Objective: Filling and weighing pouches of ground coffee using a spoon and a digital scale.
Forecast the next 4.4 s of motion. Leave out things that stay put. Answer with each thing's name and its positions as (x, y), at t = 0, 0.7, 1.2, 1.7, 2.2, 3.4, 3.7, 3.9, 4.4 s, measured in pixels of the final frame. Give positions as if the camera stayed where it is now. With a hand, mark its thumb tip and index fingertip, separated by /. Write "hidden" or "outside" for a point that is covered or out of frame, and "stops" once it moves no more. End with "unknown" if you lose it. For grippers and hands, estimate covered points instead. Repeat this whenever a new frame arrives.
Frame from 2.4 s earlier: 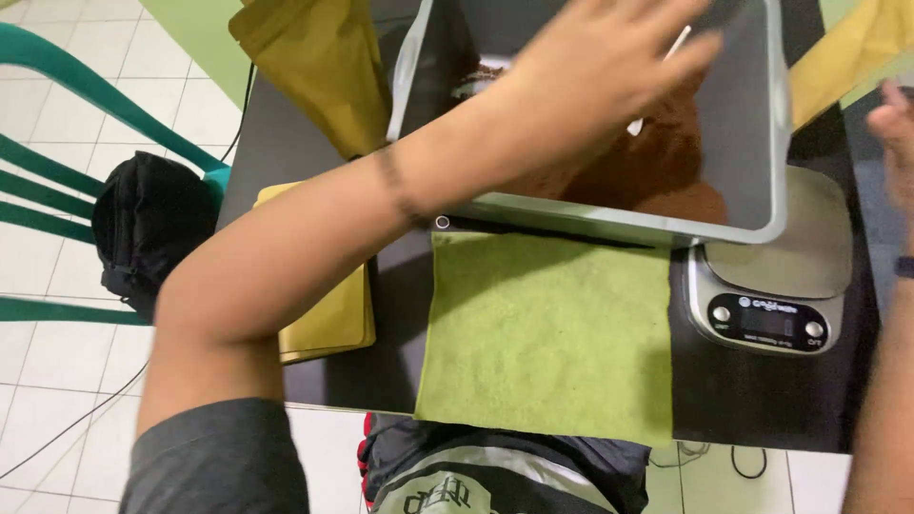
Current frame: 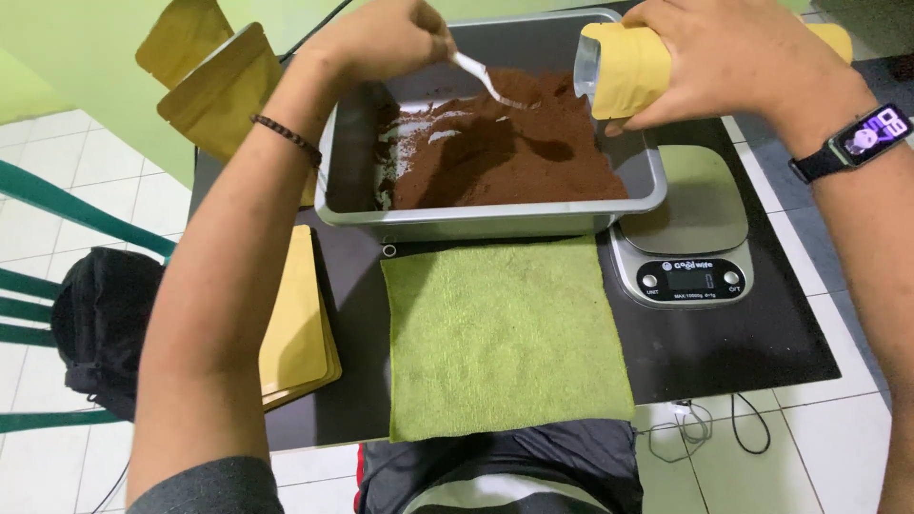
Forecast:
white plastic spoon: (483, 76) (521, 15) (500, 153) (472, 76) (569, 14) (475, 68) (561, 55) (597, 36) (537, 147)
foil-lined kraft paper pouch: (685, 64) (661, 72) (680, 77) (658, 80) (645, 76) (654, 103) (646, 98) (669, 100) (706, 107)
left hand: (449, 51)/(448, 64) (441, 3)/(440, 11) (478, 145)/(476, 143) (439, 62)/(433, 82) (500, 50)/(525, 19) (430, 44)/(446, 56) (515, 43)/(508, 62) (532, 51)/(551, 38) (518, 143)/(520, 158)
right hand: (616, 137)/(629, 41) (600, 120)/(640, 14) (609, 139)/outside (587, 156)/(621, 26) (584, 138)/(621, 13) (597, 168)/(624, 40) (588, 165)/(608, 39) (607, 159)/(638, 37) (644, 155)/(697, 33)

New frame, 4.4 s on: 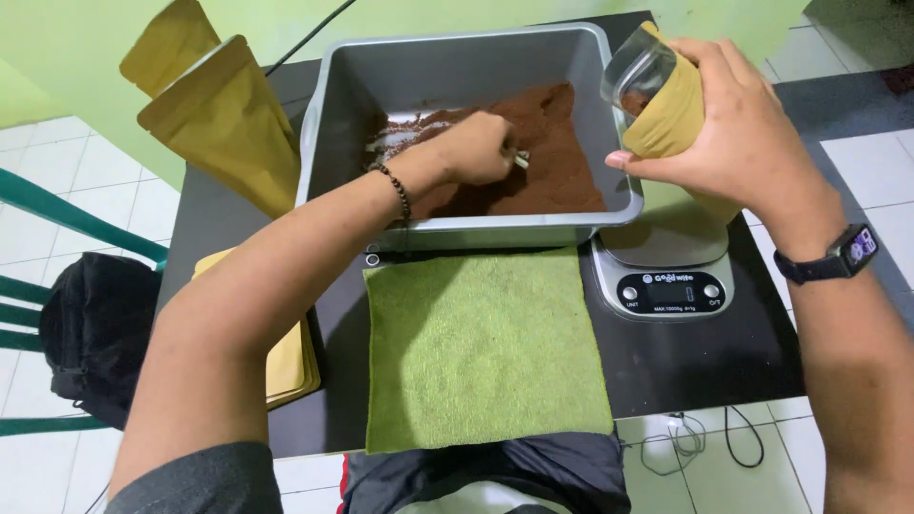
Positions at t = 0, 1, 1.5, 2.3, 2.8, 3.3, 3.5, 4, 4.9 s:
white plastic spoon: (518, 158) (536, 82) (463, 111) (452, 115) (532, 77) (489, 76) (513, 133) (489, 155) (551, 37)
foil-lined kraft paper pouch: (674, 121) (617, 118) (686, 118) (651, 118) (618, 105) (659, 114) (666, 119) (637, 122) (635, 108)
left hand: (500, 154)/(502, 169) (505, 63)/(500, 75) (437, 108)/(437, 115) (427, 96)/(427, 123) (490, 57)/(498, 77) (453, 67)/(456, 80) (478, 131)/(486, 145) (471, 136)/(466, 157) (507, 49)/(519, 31)
right hand: (616, 168)/(665, 50) (563, 179)/(582, 62) (632, 151)/(682, 62) (601, 180)/(634, 52) (567, 176)/(590, 51) (602, 164)/(641, 54) (610, 171)/(650, 60) (590, 184)/(611, 57) (579, 170)/(608, 57)

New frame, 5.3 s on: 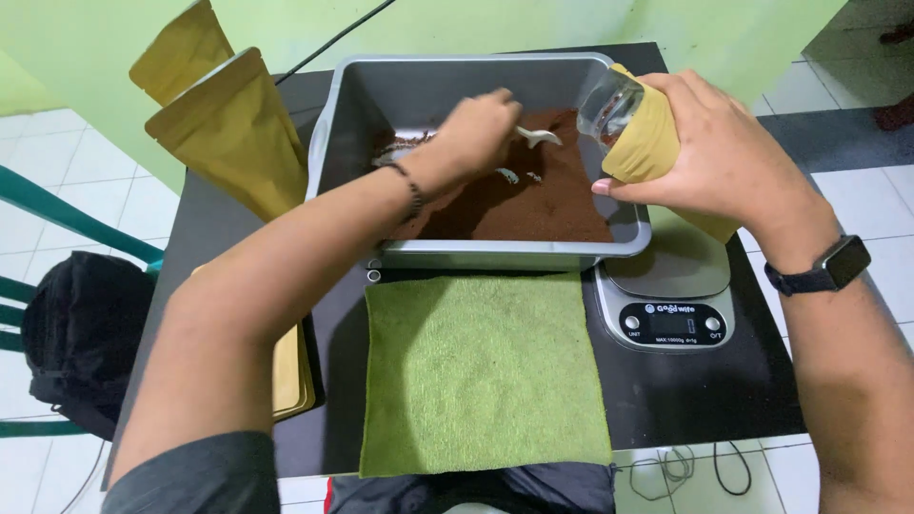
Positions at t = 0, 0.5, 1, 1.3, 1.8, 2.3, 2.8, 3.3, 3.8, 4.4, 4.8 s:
white plastic spoon: (526, 134) (516, 186) (463, 101) (526, 102) (615, 26) (482, 104) (477, 121) (481, 136) (519, 187) (464, 136) (470, 85)
foil-lined kraft paper pouch: (653, 147) (651, 152) (635, 148) (625, 142) (701, 146) (726, 172) (720, 183) (720, 183) (717, 180) (670, 132) (629, 132)
left hand: (495, 137)/(507, 141) (511, 180)/(502, 196) (416, 72)/(427, 98) (491, 72)/(486, 94) (529, 38)/(539, 42) (457, 97)/(454, 105) (454, 115)/(449, 121) (454, 127)/(451, 133) (504, 181)/(501, 196) (446, 123)/(442, 143) (421, 58)/(410, 77)
right hand: (601, 197)/(635, 89) (602, 207)/(632, 95) (581, 208)/(605, 93) (567, 203)/(589, 85) (635, 163)/(703, 72) (684, 181)/(746, 130) (837, 195)/(810, 113) (859, 188)/(836, 138) (667, 222)/(793, 132) (644, 187)/(675, 74) (610, 194)/(607, 83)

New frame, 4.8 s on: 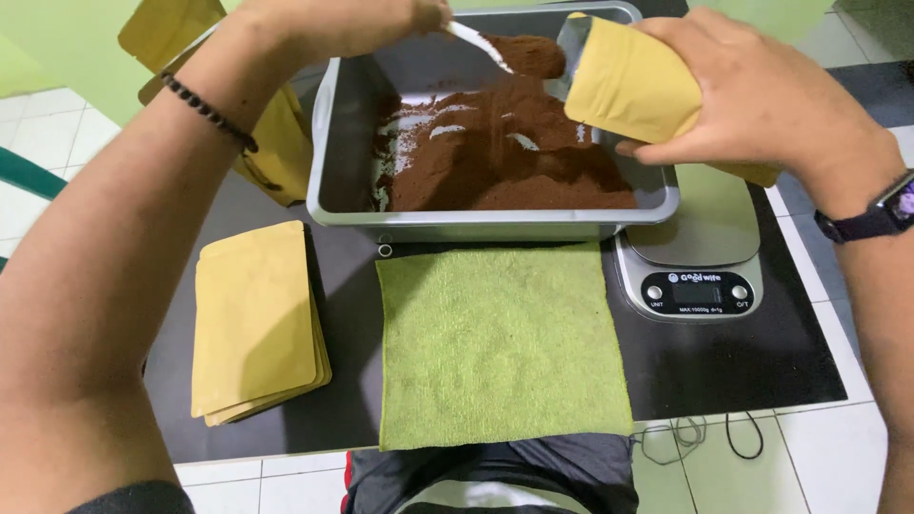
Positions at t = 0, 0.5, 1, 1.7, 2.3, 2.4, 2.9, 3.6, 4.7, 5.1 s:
white plastic spoon: (484, 44) (516, 15) (500, 165) (509, 60) outside outside (495, 45) (512, 104) (486, 99) (491, 78)
foil-lined kraft paper pouch: (657, 93) (658, 89) (659, 105) (654, 112) (735, 95) (751, 103) (756, 145) (749, 164) (724, 113) (684, 104)
left hand: (431, 14)/(419, 37) (449, 25)/(461, 33) (490, 154)/(496, 170) (466, 29)/(470, 46) outside outside (456, 41)/(458, 55) (472, 95)/(450, 102) (443, 76)/(438, 107) unknown
right hand: (635, 162)/(634, 37) (634, 149)/(648, 30) (638, 178)/(653, 54) (630, 184)/(632, 60) (669, 140)/(757, 37) (686, 141)/(769, 62) (722, 193)/(785, 113) (821, 196)/(893, 103) (676, 159)/(724, 71) (648, 171)/(685, 58)

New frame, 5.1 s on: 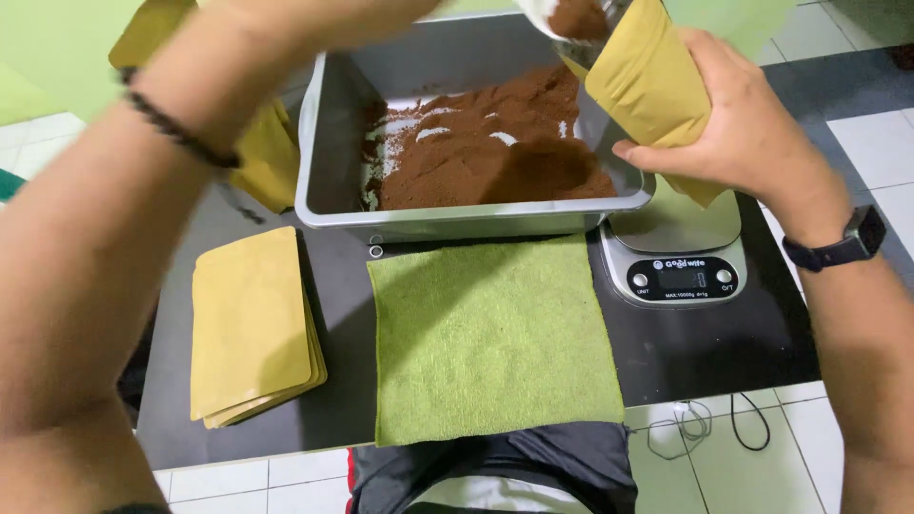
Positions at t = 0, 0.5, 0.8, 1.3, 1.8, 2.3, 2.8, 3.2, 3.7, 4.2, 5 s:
white plastic spoon: (460, 76) (463, 56) (465, 47) (463, 89) (461, 94) (459, 101) (539, 157) (502, 151) stops
foil-lined kraft paper pouch: (650, 89) (716, 122) (727, 141) (719, 150) (719, 150) (719, 150) (733, 132) (817, 126) (654, 235) (502, 267) (501, 251)
right hand: (621, 155)/(647, 46) (660, 150)/(697, 101) (675, 176)/(760, 100) (742, 189)/(842, 96) (747, 185)/(844, 92) (760, 169)/(787, 85) (765, 104)/(744, 88) (753, 139)/(739, 127) (644, 245)/(636, 234) (537, 286)/(525, 284) (534, 312)/(536, 317)

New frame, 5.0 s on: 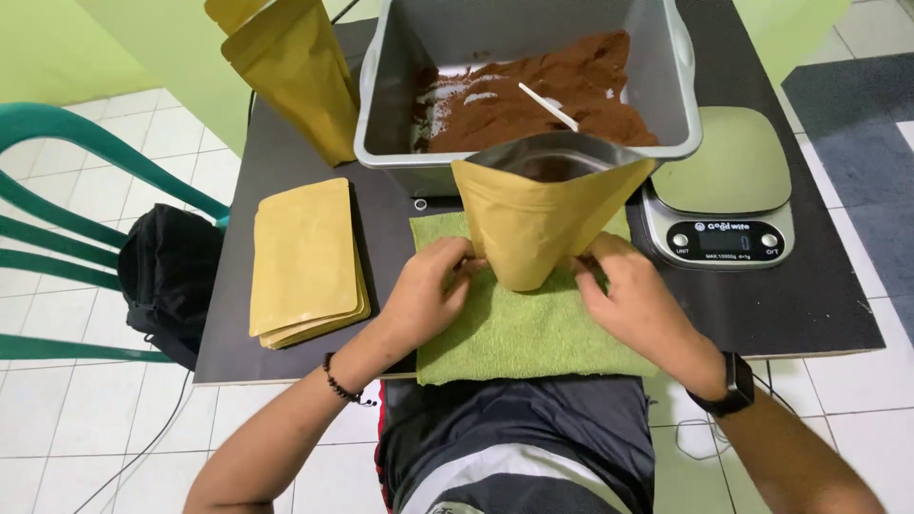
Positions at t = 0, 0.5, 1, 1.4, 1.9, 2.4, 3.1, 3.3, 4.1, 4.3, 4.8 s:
foil-lined kraft paper pouch: (543, 211) (554, 228) (534, 249) (531, 217) (525, 220) (533, 242) (527, 235) (524, 245) (521, 242) (518, 236) (528, 273)
left hand: (478, 274)/(472, 276) (482, 280)/(476, 285) (481, 285)/(478, 290) (475, 277)/(470, 282) (475, 278)/(469, 281) (477, 279)/(473, 288) (477, 279)/(470, 289) (477, 279)/(468, 287) (474, 287)/(461, 267) (483, 308)/(423, 233) (538, 227)/(504, 236)
right hand: (572, 268)/(573, 275) (579, 285)/(575, 276) (565, 283)/(566, 282) (569, 278)/(565, 277) (565, 276)/(561, 273) (566, 280)/(559, 277) (560, 282)/(553, 281) (564, 278)/(561, 274) (551, 288)/(559, 267) (592, 241)/(595, 197) (562, 212)/(579, 228)

